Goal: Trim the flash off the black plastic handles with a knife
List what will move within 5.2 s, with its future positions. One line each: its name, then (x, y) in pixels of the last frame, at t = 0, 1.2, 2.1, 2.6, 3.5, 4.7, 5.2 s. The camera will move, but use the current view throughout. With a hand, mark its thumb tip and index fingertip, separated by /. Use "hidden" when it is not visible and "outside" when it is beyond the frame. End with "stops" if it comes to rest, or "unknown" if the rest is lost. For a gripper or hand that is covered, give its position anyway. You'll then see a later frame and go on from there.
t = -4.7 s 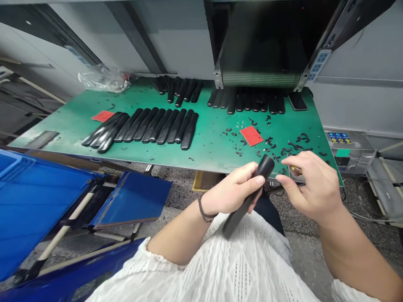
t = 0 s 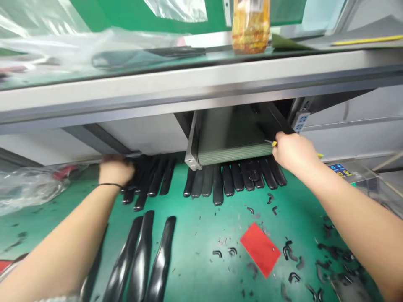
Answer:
yellow-handled knife: (280, 145) outside outside hidden outside outside outside
black plastic handle: (281, 124) outside hidden hidden outside outside outside
bunch of black plastic handles: (130, 178) (99, 200) stops
left hand: (156, 167)/(165, 159) outside unknown
right hand: (278, 146)/(279, 146) outside outside outside outside outside unknown

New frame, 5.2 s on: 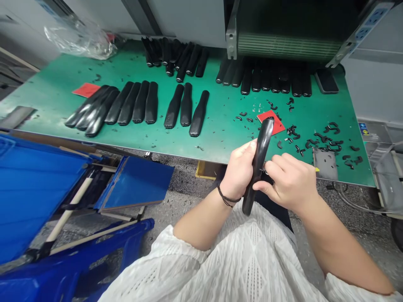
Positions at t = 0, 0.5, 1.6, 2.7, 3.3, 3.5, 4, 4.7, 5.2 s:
yellow-handled knife: (291, 170) (286, 174) (271, 168) (271, 179) (302, 180) (307, 181) (307, 175) (289, 174) (292, 183)
black plastic handle: (258, 165) (251, 166) (223, 148) (246, 173) (250, 173) (252, 176) (271, 201) (270, 199) (263, 190)
left hand: (256, 139)/(268, 143) (254, 137)/(265, 143) (213, 128)/(225, 125) (259, 166)/(242, 179) (261, 158)/(245, 178) (261, 156)/(248, 181) (267, 181)/(278, 184) (266, 172)/(271, 187) (260, 149)/(257, 173)
right hand: (252, 183)/(272, 178) (251, 184)/(267, 182) (266, 172)/(266, 162) (253, 225)/(261, 193) (253, 204)/(274, 194) (257, 208)/(274, 190) (285, 183)/(289, 177) (274, 185)/(290, 185) (252, 198)/(272, 190)

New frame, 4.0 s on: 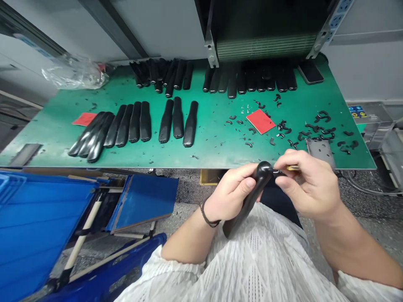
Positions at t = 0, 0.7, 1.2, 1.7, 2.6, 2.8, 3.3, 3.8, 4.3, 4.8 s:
yellow-handled knife: (291, 169) (275, 169) (282, 178) (275, 185) (277, 194) (281, 193) (283, 152) (284, 125) (277, 76) (327, 63)
black plastic handle: (249, 200) (250, 199) (247, 190) (244, 180) (227, 159) (226, 160) (214, 156) (155, 126) stops
black plastic handle: hidden hidden hidden hidden hidden hidden hidden hidden (271, 67) (280, 85)
left hand: (253, 180)/(268, 181) (252, 171)/(262, 185) (243, 150)/(248, 173) (230, 141)/(246, 155) (196, 126)/(215, 136) (194, 131)/(212, 140) (179, 129)/(195, 131) (159, 106)/(150, 94) (170, 101)/(167, 96) (271, 117)/(272, 70)
right hand: (271, 180)/(275, 173) (259, 183)/(280, 180) (244, 199)/(265, 187) (240, 201)/(259, 195) (240, 206)/(259, 203) (241, 202)/(260, 201) (283, 161)/(266, 142) (280, 122)/(276, 114) (265, 78)/(268, 76) (292, 69)/(295, 69)

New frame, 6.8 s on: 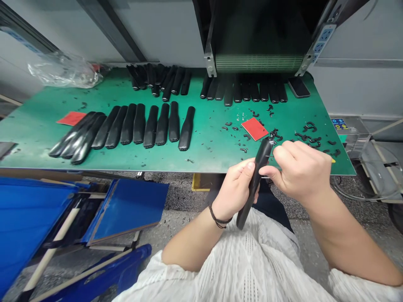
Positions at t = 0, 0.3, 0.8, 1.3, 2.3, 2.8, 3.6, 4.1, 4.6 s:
yellow-handled knife: (302, 153) (283, 173) (279, 178) (269, 189) (250, 178) (258, 178) (267, 208) (275, 201) (263, 182)
black plastic handle: (254, 183) (251, 175) (248, 169) (237, 160) (221, 155) (210, 157) (224, 165) (235, 160) (221, 176)
left hand: (254, 161)/(267, 163) (249, 152)/(263, 157) (246, 143)/(261, 151) (225, 134)/(246, 140) (213, 140)/(233, 138) (198, 146)/(221, 136) (214, 142)/(222, 140) (209, 139)/(213, 137) (233, 166)/(224, 184)
right hand: (257, 169)/(282, 166) (245, 186)/(265, 178) (243, 191)/(262, 185) (235, 207)/(254, 198) (237, 183)/(235, 177) (245, 177)/(249, 181) (250, 198)/(251, 203) (249, 198)/(255, 193) (269, 197)/(260, 194)

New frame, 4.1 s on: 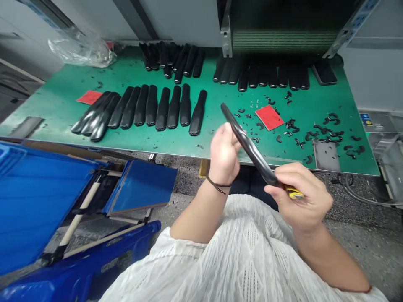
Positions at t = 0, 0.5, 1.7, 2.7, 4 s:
yellow-handled knife: (293, 193) (281, 172) (332, 164) (304, 155) (296, 164)
black plastic handle: (250, 147) (235, 162) (257, 174) (266, 194) (264, 186)
left hand: (223, 124)/(227, 122) (250, 152)/(238, 171) (270, 163)/(260, 180) (276, 172)/(277, 183) (272, 174)/(270, 181)
right hand: (264, 187)/(271, 183) (286, 189)/(277, 184) (275, 183)/(287, 180) (285, 168)/(308, 169) (282, 176)/(301, 173)

